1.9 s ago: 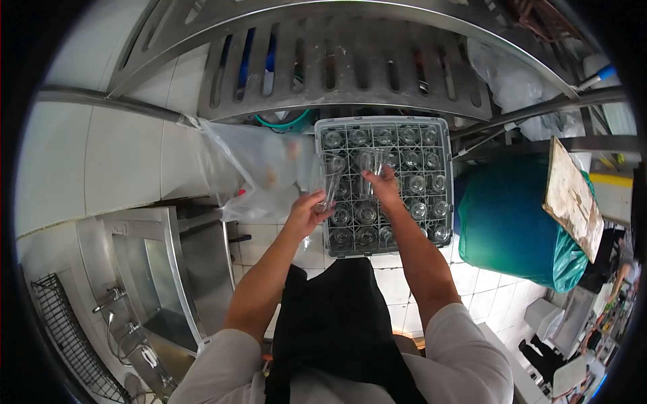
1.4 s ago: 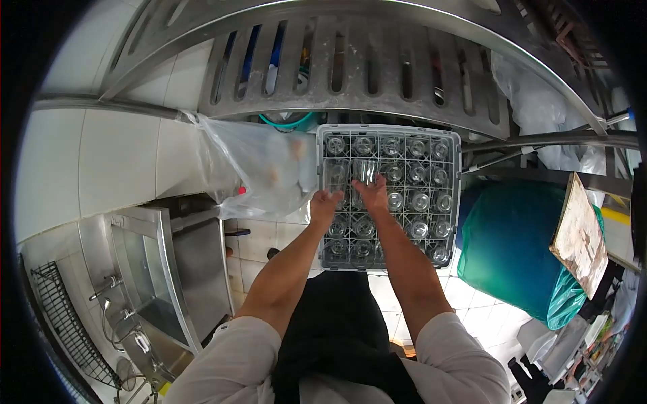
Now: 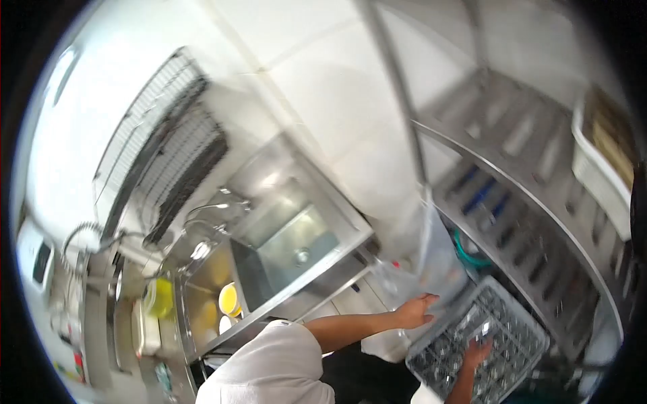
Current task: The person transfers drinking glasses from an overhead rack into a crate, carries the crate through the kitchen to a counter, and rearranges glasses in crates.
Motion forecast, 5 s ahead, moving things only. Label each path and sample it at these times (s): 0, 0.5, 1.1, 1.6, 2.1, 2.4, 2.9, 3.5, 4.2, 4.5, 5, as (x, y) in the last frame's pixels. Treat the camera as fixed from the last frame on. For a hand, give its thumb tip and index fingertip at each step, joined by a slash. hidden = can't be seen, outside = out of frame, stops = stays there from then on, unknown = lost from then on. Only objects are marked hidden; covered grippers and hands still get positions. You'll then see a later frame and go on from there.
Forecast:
tall clear drinking glass: hidden (165, 103) (165, 103) (165, 103) (165, 103) (170, 101) (221, 109) (302, 308) (500, 359) (528, 355) (527, 349)
tall clear drinking glass: hidden (160, 115) (160, 115) (160, 115) (156, 114) (155, 116) hidden hidden (360, 274) (440, 342) (483, 362)
left hand: (432, 316)/(436, 296) (158, 122)/(150, 114) (146, 125)/(139, 116) (149, 125)/(148, 119) (151, 125)/(149, 121) (147, 129)/(145, 125) (148, 121)/(146, 114) (128, 118)/(120, 117) (319, 277)/(358, 280) (414, 335)/(439, 352) (473, 360)/(476, 365)
right hand: (474, 338)/(489, 336) (422, 329)/(437, 325) (242, 224)/(244, 210) (140, 112)/(136, 102) (164, 99)/(168, 83) (160, 96)/(163, 86) (206, 116)/(227, 101) (317, 317)/(321, 311) (490, 369)/(495, 361) (518, 359)/(526, 361) (515, 354)/(527, 357)

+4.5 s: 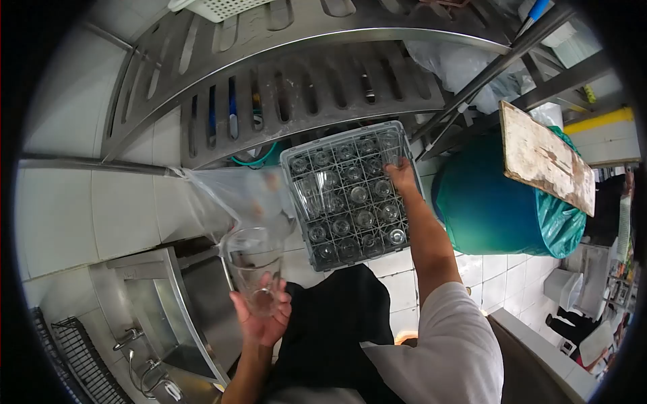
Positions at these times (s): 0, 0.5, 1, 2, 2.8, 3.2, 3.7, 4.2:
tall clear drinking glass: (256, 268) (323, 224) (341, 195) (360, 154) (363, 153) hidden hidden hidden
left hand: (228, 292)/(264, 275) (296, 244)/(324, 233) (323, 208)/(339, 205) (303, 266)/(295, 257) (266, 313)/(259, 306) (111, 348)/(97, 343) unknown
right hand: (385, 165)/(398, 156) (381, 163)/(397, 151) (381, 171)/(397, 157) (348, 164)/(370, 148) (353, 172)/(369, 153) (300, 228)/(302, 208) (256, 302)/(258, 284) (308, 310)/(321, 299)

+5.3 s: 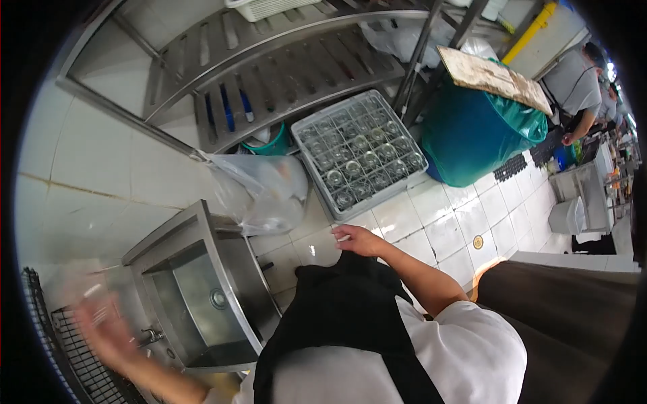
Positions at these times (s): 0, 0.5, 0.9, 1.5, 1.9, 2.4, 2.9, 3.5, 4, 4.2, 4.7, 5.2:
gray plastic glass crate: (359, 151) (359, 151) (359, 151) (359, 151) (359, 151) (359, 151) (359, 149) (358, 157) (359, 158) (362, 157) (382, 154) (423, 191)
tall clear drinking glass: (320, 153) (320, 153) (320, 153) (320, 153) (320, 153) (320, 153) (320, 153) (318, 160) (318, 156) (316, 153) (332, 129) (401, 143)
tall clear drinking glass: (335, 145) (335, 145) (335, 145) (335, 145) (335, 145) (335, 145) (335, 145) (334, 152) (335, 148) (335, 146) (358, 130) (419, 159)
tall clear drinking glass: (374, 111) (374, 111) (374, 111) (374, 111) (374, 111) (374, 111) (374, 111) (374, 119) (375, 119) (386, 118) (430, 123) (478, 195)
tall clear drinking glass: hidden hidden (360, 118) (360, 118) (360, 118) (360, 118) (360, 118) (360, 127) (360, 127) (367, 125) (406, 122) (462, 181)
tall clear drinking glass: (93, 295) (407, 197) (395, 168) (345, 125) (341, 127) (342, 129) (343, 130) (345, 139) (344, 137) (349, 135) (380, 122) (442, 167)
left hand: (81, 312)/(74, 282) (390, 212)/(391, 205) (403, 180)/(394, 171) (355, 128)/(337, 136) (351, 128)/(334, 140) (351, 131)/(337, 142) (310, 167)/(306, 167) (318, 172)/(308, 172) (314, 173)/(307, 170) (311, 169)/(305, 166) (320, 144)/(307, 136) (379, 153)/(377, 141)
right hand: (339, 248)/(335, 233) (419, 205)/(403, 188) (414, 167)/(406, 157) (456, 232)/(457, 235) (450, 211)/(448, 210) (440, 180)/(437, 177) (405, 132)/(405, 130) (402, 143)/(404, 141) (404, 139)/(407, 136) (413, 142)/(417, 138) (447, 165)/(449, 164) (469, 234)/(471, 237)

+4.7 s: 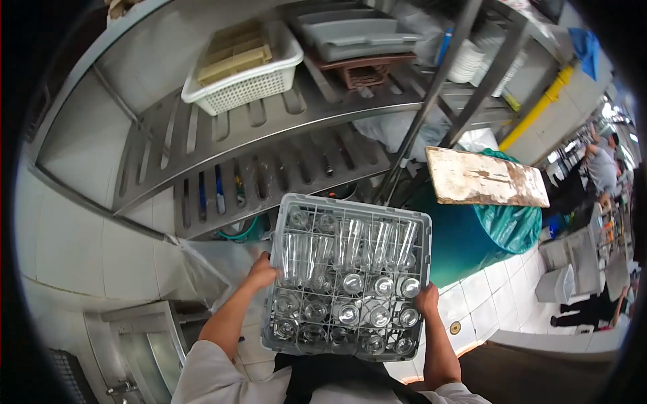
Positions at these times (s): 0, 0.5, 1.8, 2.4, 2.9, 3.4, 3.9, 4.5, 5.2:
gray plastic glass crate: (348, 278) (388, 313) (482, 343) (505, 332) (523, 311) (538, 291) (546, 285) (552, 290) (562, 300)
tall clear drinking glass: (292, 259) (365, 277) (502, 311) (530, 297) (543, 277) (557, 257) (567, 252) (569, 261) (580, 277)
tall clear drinking glass: (319, 262) (384, 292) (503, 327) (528, 313) (542, 292) (555, 272) (564, 267) (567, 274) (577, 288)
tall clear drinking glass: (405, 244) (447, 314) (510, 363) (527, 354) (541, 332) (553, 315) (558, 308) (563, 313) (567, 325)
tall clear drinking glass: (378, 243) (432, 302) (512, 349) (530, 338) (543, 318) (555, 301) (560, 295) (565, 300) (570, 313)
tall clear drinking glass: (350, 242) (412, 289) (508, 333) (528, 323) (541, 303) (554, 286) (560, 282) (564, 288) (571, 302)
left hand: (280, 271)/(269, 256) (343, 280)/(343, 263) (480, 303)/(473, 291) (507, 289)/(502, 280) (524, 270)/(519, 266) (543, 252)/(537, 247) (550, 244)/(547, 240) (555, 257)/(551, 249) (567, 267)/(566, 264)
right hand: (419, 288)/(421, 284) (433, 351)/(436, 352) (487, 387)/(486, 389) (507, 377)/(505, 378) (528, 351)/(526, 354) (541, 330)/(538, 334) (550, 321)/(547, 325) (557, 321)/(554, 326) (563, 328)/(560, 332)

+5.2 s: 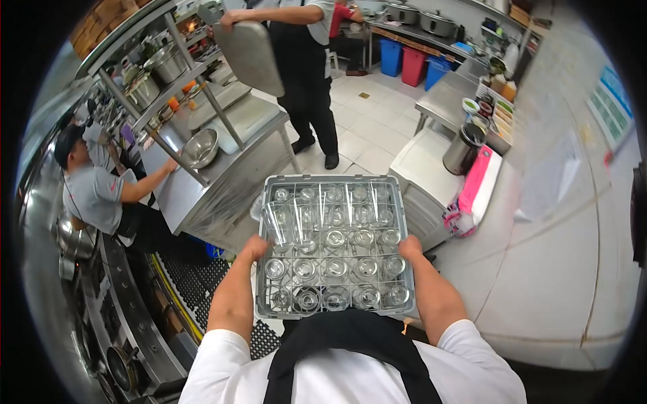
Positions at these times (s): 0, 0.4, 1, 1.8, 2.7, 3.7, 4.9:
gray plastic glass crate: (335, 244) (331, 205) (334, 161) (349, 121) (365, 80) (330, 52) (279, 50)
tall clear drinking glass: (279, 225) (284, 186) (292, 140) (309, 106) (337, 67) (307, 49) (261, 54)
tall clear drinking glass: (306, 225) (307, 185) (313, 142) (327, 105) (350, 67) (315, 45) (265, 48)
tall clear drinking glass: (383, 203) (377, 168) (377, 130) (384, 94) (391, 63) (345, 37) (285, 37)
tall clear drinking glass: (360, 203) (356, 168) (358, 130) (366, 95) (378, 63) (336, 39) (278, 40)
tall clear drinking glass: (335, 205) (332, 170) (337, 130) (349, 97) (365, 64) (326, 41) (272, 44)
left hand: (266, 248)/(262, 247) (265, 210)/(264, 212) (280, 154)/(273, 159) (294, 123)/(291, 126) (321, 82)/(319, 84) (299, 58)/(296, 61) (258, 60)/(258, 63)
right hand: (399, 242)/(406, 242) (393, 205)/(399, 208) (392, 163)/(398, 166) (400, 118)/(404, 123) (402, 79)/(407, 83) (358, 48)/(363, 50) (299, 41)/(302, 42)

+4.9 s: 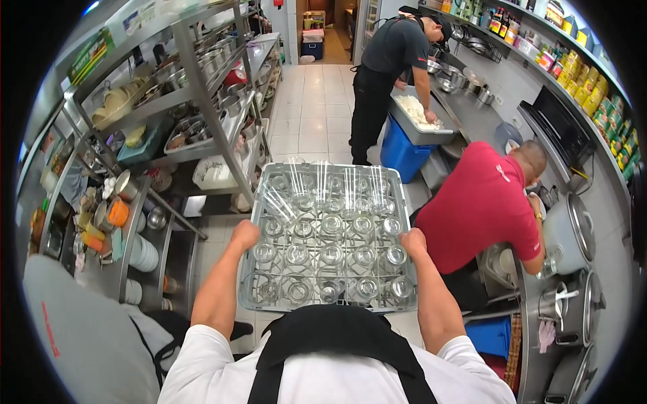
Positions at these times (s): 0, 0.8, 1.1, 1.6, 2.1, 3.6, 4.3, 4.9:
gray plastic glass crate: (330, 234) (308, 140) (307, 115) (304, 93) (310, 73) (320, 42) (324, 34) (328, 31)
tall clear drinking glass: (276, 205) (267, 124) (271, 103) (273, 83) (286, 63) (304, 35) (311, 29) (315, 26)
tall clear drinking glass: (301, 190) (286, 114) (289, 94) (286, 76) (299, 58) (313, 33) (318, 28) (322, 26)
tall clear drinking glass: (382, 189) (341, 107) (338, 88) (327, 71) (333, 57) (336, 33) (339, 28) (340, 25)
tall clear drinking glass: (357, 188) (323, 109) (322, 90) (315, 73) (322, 58) (329, 33) (332, 28) (335, 26)
tall clear drinking glass: (332, 189) (306, 111) (307, 92) (301, 75) (311, 58) (321, 33) (326, 28) (329, 26)
left hand: (255, 229)/(251, 231) (253, 142)/(249, 147) (259, 117)/(255, 122) (263, 95)/(259, 100) (276, 71)/(272, 74) (297, 40)/(294, 42) (304, 32)/(302, 34) (309, 29)/(307, 31)
right hand: (402, 236)/(406, 239) (360, 135)/(366, 141) (352, 112)/(359, 116) (341, 87)/(347, 91) (343, 72)/(348, 76) (343, 43)/(346, 45) (344, 36)/(346, 37) (344, 31)/(347, 33)

